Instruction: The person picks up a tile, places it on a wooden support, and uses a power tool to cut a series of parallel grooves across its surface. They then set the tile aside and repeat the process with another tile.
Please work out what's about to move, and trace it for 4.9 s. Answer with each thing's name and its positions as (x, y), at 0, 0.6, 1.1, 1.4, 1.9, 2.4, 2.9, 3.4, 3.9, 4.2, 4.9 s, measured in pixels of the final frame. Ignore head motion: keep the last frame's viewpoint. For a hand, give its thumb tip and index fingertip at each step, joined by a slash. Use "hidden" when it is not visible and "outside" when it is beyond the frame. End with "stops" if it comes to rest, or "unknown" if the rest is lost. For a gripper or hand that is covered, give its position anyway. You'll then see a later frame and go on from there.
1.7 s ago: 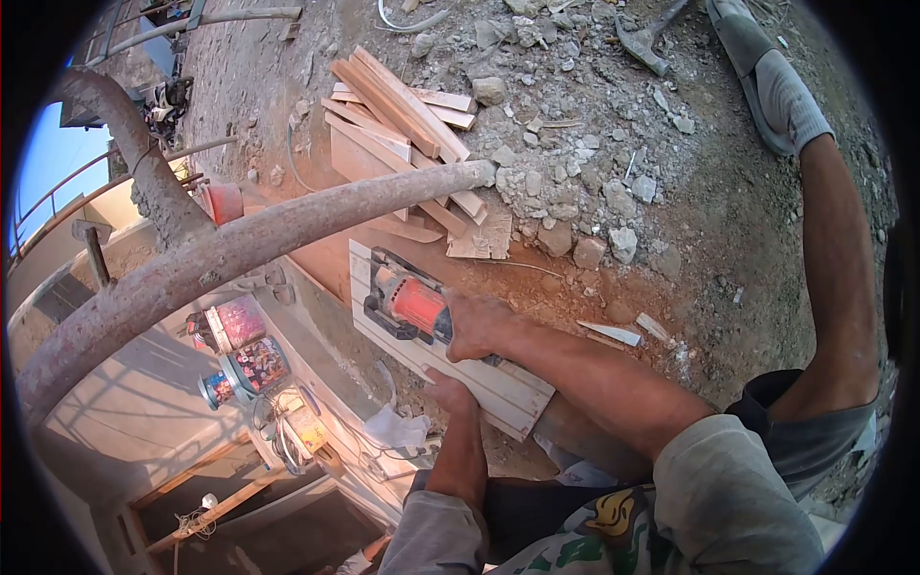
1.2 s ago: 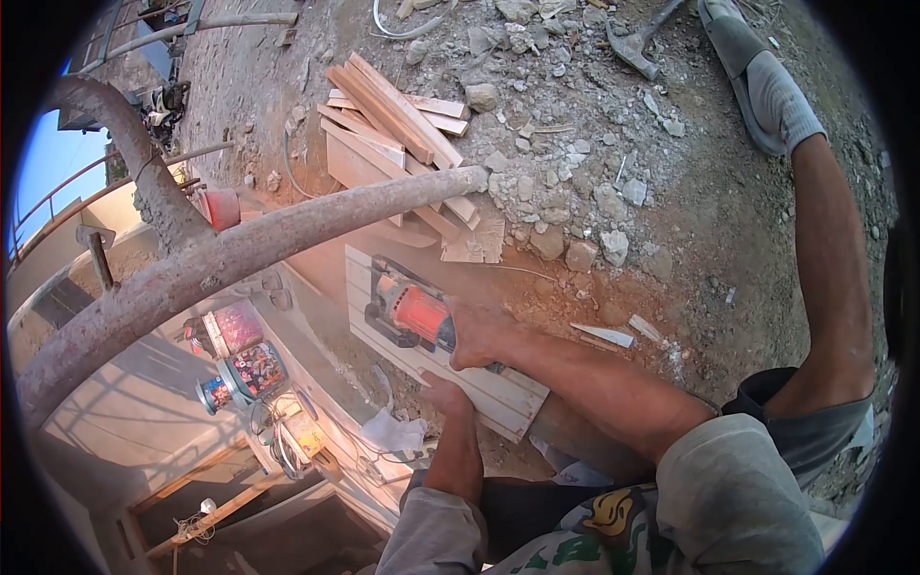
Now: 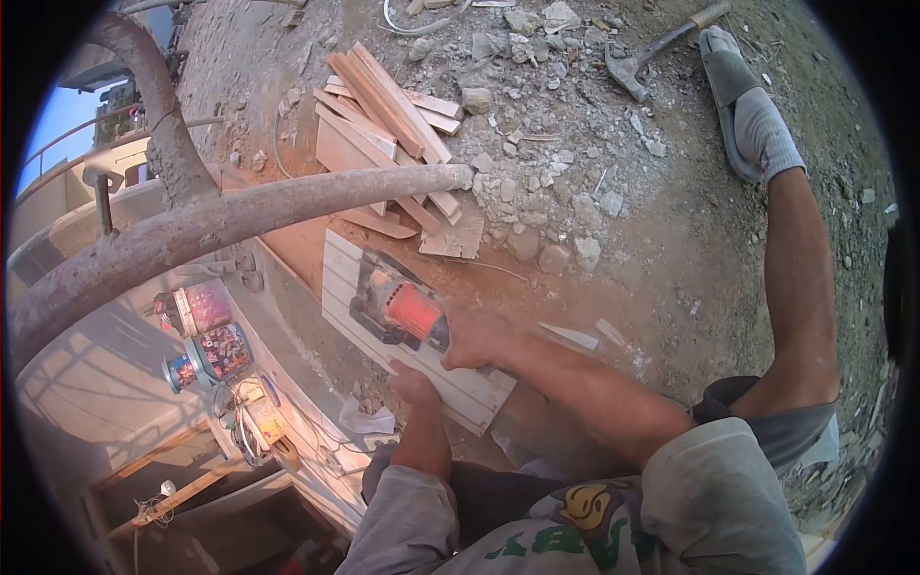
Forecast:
orange angle grinder with black guide base: (404, 305) (411, 311) (419, 315) (424, 319) (432, 323) (442, 329) (452, 336) (461, 340) (471, 347) (477, 351) (488, 357)
right hand: (452, 362)/(453, 313) (461, 367)/(463, 319) (467, 376)/(469, 320) (473, 378)/(476, 334) (481, 382)/(485, 336) (490, 390)/(496, 342) (501, 398)/(508, 349) (511, 403)/(517, 355) (517, 409)/(526, 360) (523, 413)/(533, 362) (533, 417)/(544, 369)

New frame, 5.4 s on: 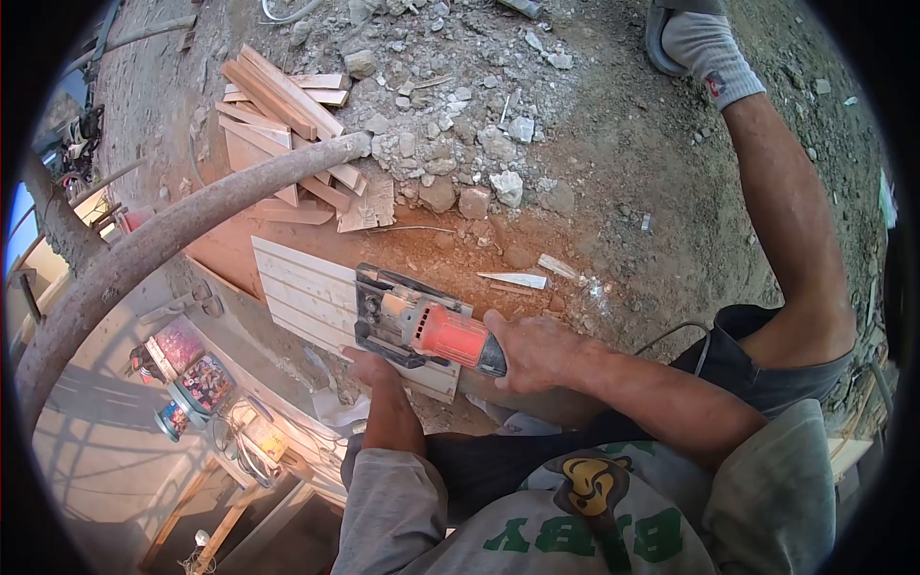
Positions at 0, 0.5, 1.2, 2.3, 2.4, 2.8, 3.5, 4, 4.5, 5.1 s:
orange angle grinder with black guide base: (436, 328) (446, 332) hidden (488, 347) (485, 346) (468, 339) (482, 344) (454, 335) (431, 328) (392, 314)
left hand: (339, 343)/(369, 356) (340, 344)/(369, 358) (343, 339)/(368, 356) (338, 348)/(365, 362) (338, 348)/(365, 359) (358, 335)/(358, 353) (338, 348)/(358, 360) stops

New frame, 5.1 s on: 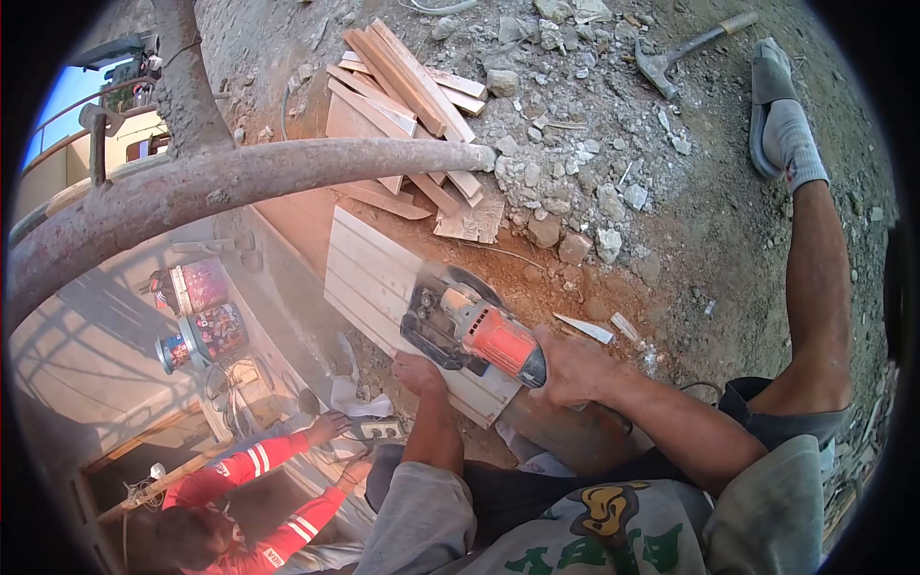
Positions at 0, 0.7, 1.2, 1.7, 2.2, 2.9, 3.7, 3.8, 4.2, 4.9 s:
orange angle grinder with black guide base: (482, 329) (446, 306) (428, 291) (405, 276) (388, 262) (364, 249) (343, 236) (342, 236) (337, 240) (330, 248)
right hand: (536, 394)/(544, 348) (506, 375)/(513, 327) (482, 356)/(490, 308) (456, 342)/(466, 292) (432, 320)/(440, 275) (403, 300)/(413, 256) (375, 277)/(384, 241) (373, 276)/(382, 240) (363, 269)/(370, 234) (348, 264)/(354, 240)

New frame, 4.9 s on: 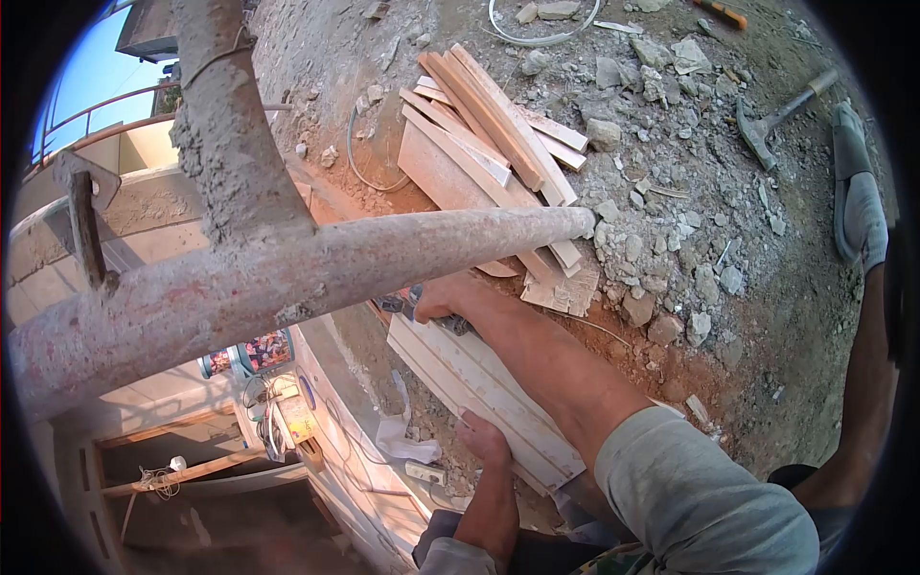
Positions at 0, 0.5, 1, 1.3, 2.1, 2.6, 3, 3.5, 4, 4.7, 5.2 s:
orange angle grinder with black guide base: (402, 300) (402, 304) (415, 293) (426, 296) (443, 311) (465, 330) (484, 345) (506, 366) (533, 387) (548, 401) (563, 413)
left hand: (461, 409)/(466, 420) (461, 408)/(467, 418) (459, 409)/(473, 419) (460, 408)/(465, 417) (461, 409)/(464, 416) (459, 408)/(465, 417) (458, 411)/(468, 421) (457, 410)/(465, 420) (457, 409)/(465, 420) (490, 434)/(498, 449) (514, 451)/(515, 462)
right hand: (423, 322)/(430, 293) (422, 321)/(426, 292) (448, 342)/(459, 292) (456, 352)/(469, 304) (480, 374)/(492, 324) (505, 396)/(517, 346) (524, 411)/(535, 359) (550, 433)/(559, 381) (573, 457)/(586, 406) (590, 467)/(601, 416) (600, 480)/(611, 427)

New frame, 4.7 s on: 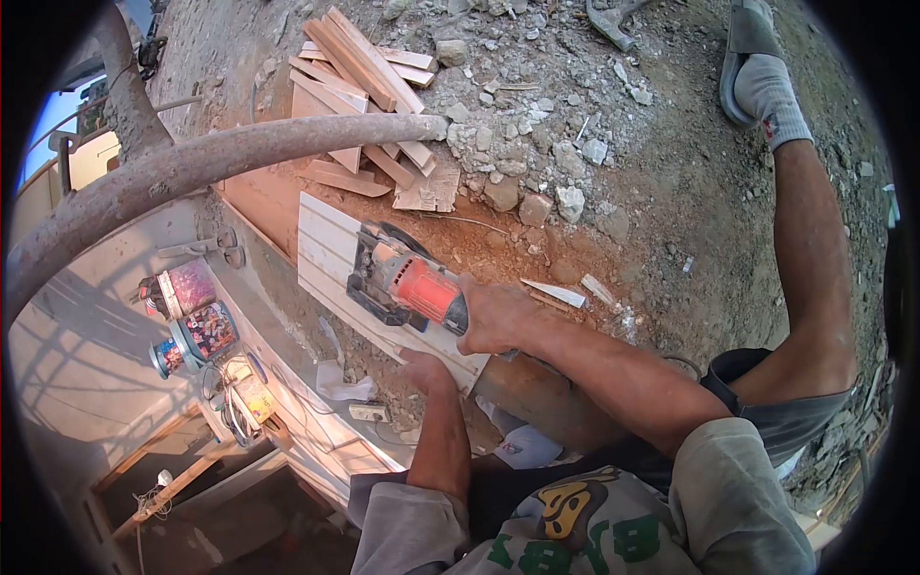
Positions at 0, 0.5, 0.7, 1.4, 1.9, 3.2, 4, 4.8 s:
orange angle grinder with black guide base: (413, 283) (428, 292) (436, 297) (468, 314) (478, 321) (530, 354) (520, 348) (510, 341)
left hand: (396, 345)/(413, 364) (417, 356)/(430, 373) (417, 355)/(430, 372) (416, 356)/(431, 373) (414, 356)/(431, 375) (413, 356)/(436, 370) (412, 358)/(423, 374) (413, 358)/(423, 375)
right hand: (468, 345)/(475, 295) (482, 358)/(486, 304) (491, 363)/(495, 310) (523, 382)/(528, 329) (534, 386)/(542, 339) (583, 422)/(591, 375) (579, 414)/(587, 365) (568, 409)/(577, 358)

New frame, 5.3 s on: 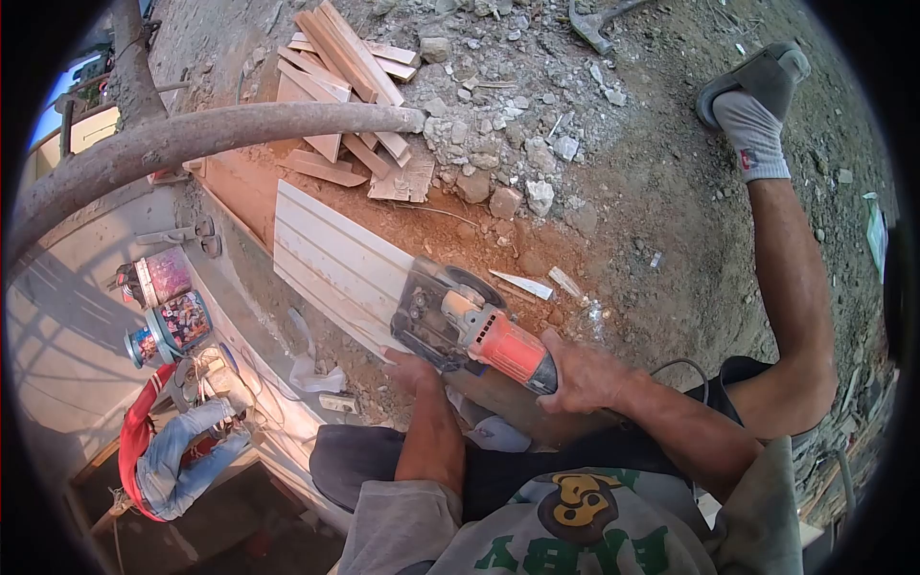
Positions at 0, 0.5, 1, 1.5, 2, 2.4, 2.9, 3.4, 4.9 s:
orange angle grinder with black guide base: (486, 335) (499, 342) (471, 323) (445, 306) (423, 291) (402, 279) (371, 261) (329, 237) (246, 191)
right hand: (545, 401)/(553, 353) (555, 404)/(564, 358) (531, 389)/(538, 341) (507, 375)/(514, 326) (486, 360)/(495, 311) (463, 344)/(469, 296) (425, 324)/(434, 276) (373, 291)/(385, 245) (271, 228)/(273, 201)

